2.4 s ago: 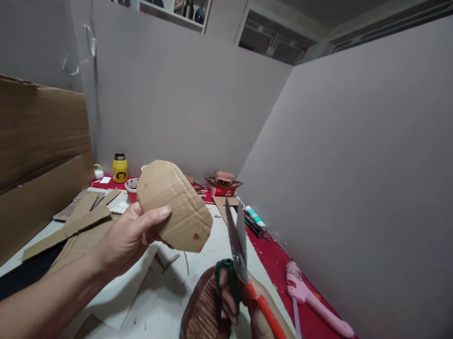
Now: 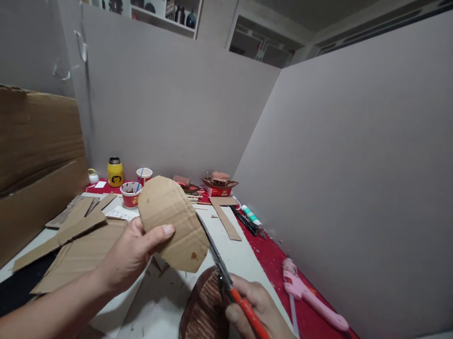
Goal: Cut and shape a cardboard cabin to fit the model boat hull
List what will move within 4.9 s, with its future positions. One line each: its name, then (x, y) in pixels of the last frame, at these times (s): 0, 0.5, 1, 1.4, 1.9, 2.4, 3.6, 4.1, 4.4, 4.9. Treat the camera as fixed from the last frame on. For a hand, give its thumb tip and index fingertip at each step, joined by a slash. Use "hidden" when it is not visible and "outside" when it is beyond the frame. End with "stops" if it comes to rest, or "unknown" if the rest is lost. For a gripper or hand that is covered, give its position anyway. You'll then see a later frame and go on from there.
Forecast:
oval cardboard cabin piece: (173, 223) (175, 234) (178, 240) (181, 233) (194, 255) (292, 246) (222, 272) (220, 281) (221, 289) (219, 304)
scissors with green and orange handles: (224, 273) (218, 274) (221, 272) (233, 237) (232, 240) stops
brown model boat hull: (204, 309) (204, 309) (204, 309) (204, 309) (204, 309) (209, 318) (197, 296) (194, 298) (191, 296) (190, 298)
left hand: (176, 224)/(182, 217) (179, 232)/(183, 226) (182, 238)/(188, 226) (175, 225)/(178, 235) (196, 246)/(196, 250) (202, 296)/(190, 296) (194, 262)/(208, 260) (192, 267)/(208, 266) (192, 272)/(204, 267) (194, 278)/(206, 275)
right hand: (229, 309)/(224, 314) (223, 308)/(215, 312) (218, 304)/(216, 309) (234, 247)/(242, 252) (235, 242)/(238, 228) (243, 243)/(241, 246) (211, 276)/(204, 275) (212, 271)/(206, 271) stops

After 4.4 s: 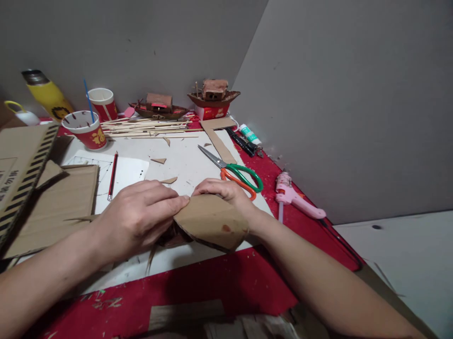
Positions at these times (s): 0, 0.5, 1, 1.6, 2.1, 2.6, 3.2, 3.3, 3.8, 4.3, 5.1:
oval cardboard cabin piece: (211, 220) (210, 234) (210, 232) (200, 218) (194, 215) (189, 219) (186, 222) (186, 223) (190, 225) (187, 231) (174, 235)
brown model boat hull: (177, 234) (176, 236) (164, 211) (183, 234) (189, 234) (178, 233) (155, 213) (155, 214) (168, 236) (164, 243) (167, 243)
left hand: (175, 214)/(189, 205) (177, 221)/(193, 212) (215, 248)/(212, 224) (188, 227)/(199, 214) (180, 229)/(193, 216) (172, 234)/(189, 220) (168, 243)/(185, 225) (164, 239)/(178, 218) (158, 227)/(170, 219) (155, 228)/(168, 227) unknown
right hand: (198, 202)/(194, 205) (197, 205)/(195, 207) (198, 205)/(196, 209) (203, 205)/(198, 212) (199, 203)/(198, 211) (198, 205)/(192, 211) (196, 205)/(187, 212) (196, 206)/(186, 212) (193, 208)/(184, 212) (190, 213)/(181, 217) (194, 234)/(203, 237)

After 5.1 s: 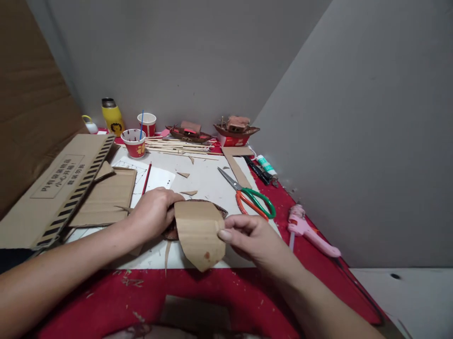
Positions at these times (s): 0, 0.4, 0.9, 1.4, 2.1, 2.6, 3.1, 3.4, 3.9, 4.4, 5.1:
oval cardboard cabin piece: (200, 231) (196, 223) (197, 222) (197, 222) (199, 226) (198, 226) (197, 226) (200, 227) (201, 228) (197, 226) (198, 224)
right hand: (219, 230)/(222, 238) (215, 227)/(216, 224) (212, 235)/(214, 238) (211, 236)/(210, 240) (211, 243)/(219, 254) (210, 241)/(212, 250) (209, 246)/(207, 246) (216, 247)/(212, 251) (220, 247)/(216, 257) (205, 245)/(206, 249) (211, 237)/(211, 200)

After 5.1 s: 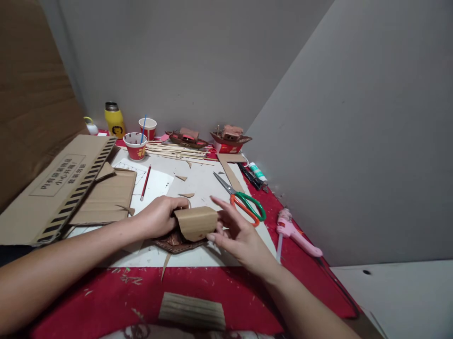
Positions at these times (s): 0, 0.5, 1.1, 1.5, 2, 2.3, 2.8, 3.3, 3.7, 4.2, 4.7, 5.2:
brown model boat hull: (185, 241) (185, 243) (183, 238) (181, 240) (180, 241) (179, 239) (179, 239) (179, 240) (176, 242) (186, 239) stops
left hand: (177, 220)/(187, 221) (175, 221)/(185, 220) (171, 228)/(191, 216) (171, 227)/(192, 217) (173, 230)/(192, 219) (182, 229)/(195, 210) (191, 227)/(194, 214) (190, 228)/(193, 214) (188, 228)/(192, 215) (188, 228)/(195, 213) (183, 227)/(196, 211) (179, 230)/(203, 217)
right hand: (209, 235)/(209, 201) (208, 233)/(197, 215) (211, 232)/(200, 210) (207, 236)/(191, 213) (206, 243)/(192, 216) (205, 238)/(192, 213) (202, 237)/(191, 210) (197, 250)/(191, 209) (195, 255)/(191, 209) (211, 241)/(210, 200) (212, 241)/(200, 214) (213, 239)/(202, 220)

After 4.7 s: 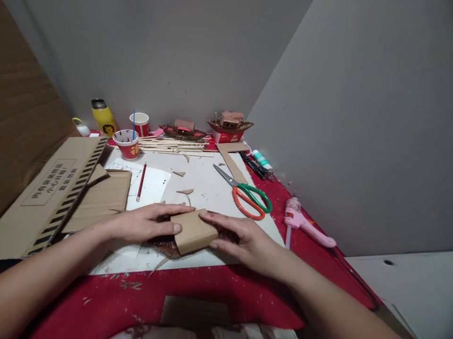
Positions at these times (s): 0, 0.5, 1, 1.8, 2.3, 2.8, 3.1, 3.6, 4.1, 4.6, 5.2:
oval cardboard cabin piece: (193, 231) (195, 232) (194, 231) (189, 229) (203, 238) (201, 236) (200, 236) (199, 234) (200, 236) (200, 237) (195, 238)
brown model boat hull: (179, 245) (181, 244) (181, 245) (181, 245) (215, 235) (190, 242) (181, 245) (185, 251) (188, 253) stops
left hand: (179, 229)/(194, 210) (175, 233)/(201, 216) (176, 224)/(196, 214) (177, 222)/(191, 213) (176, 221)/(187, 199) unknown
right hand: (212, 241)/(197, 214) (212, 240)/(199, 220) (214, 243)/(200, 208) (209, 245)/(201, 214) (251, 255)/(264, 255) (243, 225)/(233, 213) (226, 231)/(221, 229) (217, 234)/(225, 237) (222, 243)/(230, 252) (222, 253)/(227, 255) (213, 265)/(210, 272)

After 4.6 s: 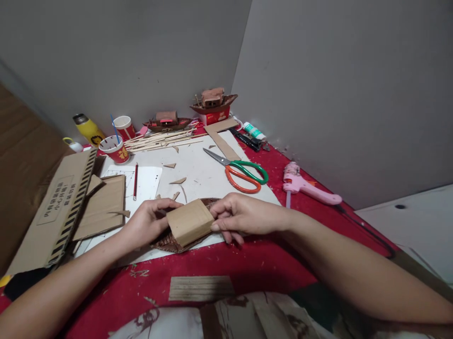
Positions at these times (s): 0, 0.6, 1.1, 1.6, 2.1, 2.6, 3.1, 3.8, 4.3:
oval cardboard cabin piece: (190, 222) (188, 224) (189, 221) (191, 221) (191, 220) (188, 220) (186, 223) (189, 221) (179, 227)
brown model boat hull: (183, 238) (186, 237) (186, 232) (190, 230) (191, 229) (188, 228) (180, 228) (181, 229) (187, 232)
left hand: (179, 218)/(186, 212) (175, 218)/(186, 213) (154, 260)/(159, 254) (168, 250)/(172, 242) (173, 243)/(173, 220) (181, 242)/(185, 232) (180, 243)/(185, 228) (186, 245)/(184, 224) (169, 242)/(171, 232)
right hand: (210, 232)/(217, 233) (208, 245)/(207, 252) (207, 239)/(210, 251) (211, 241)/(212, 253) (212, 238)/(212, 252) (210, 236)/(210, 242) (195, 243)/(176, 217) (195, 240)/(176, 216) (207, 217)/(192, 198)

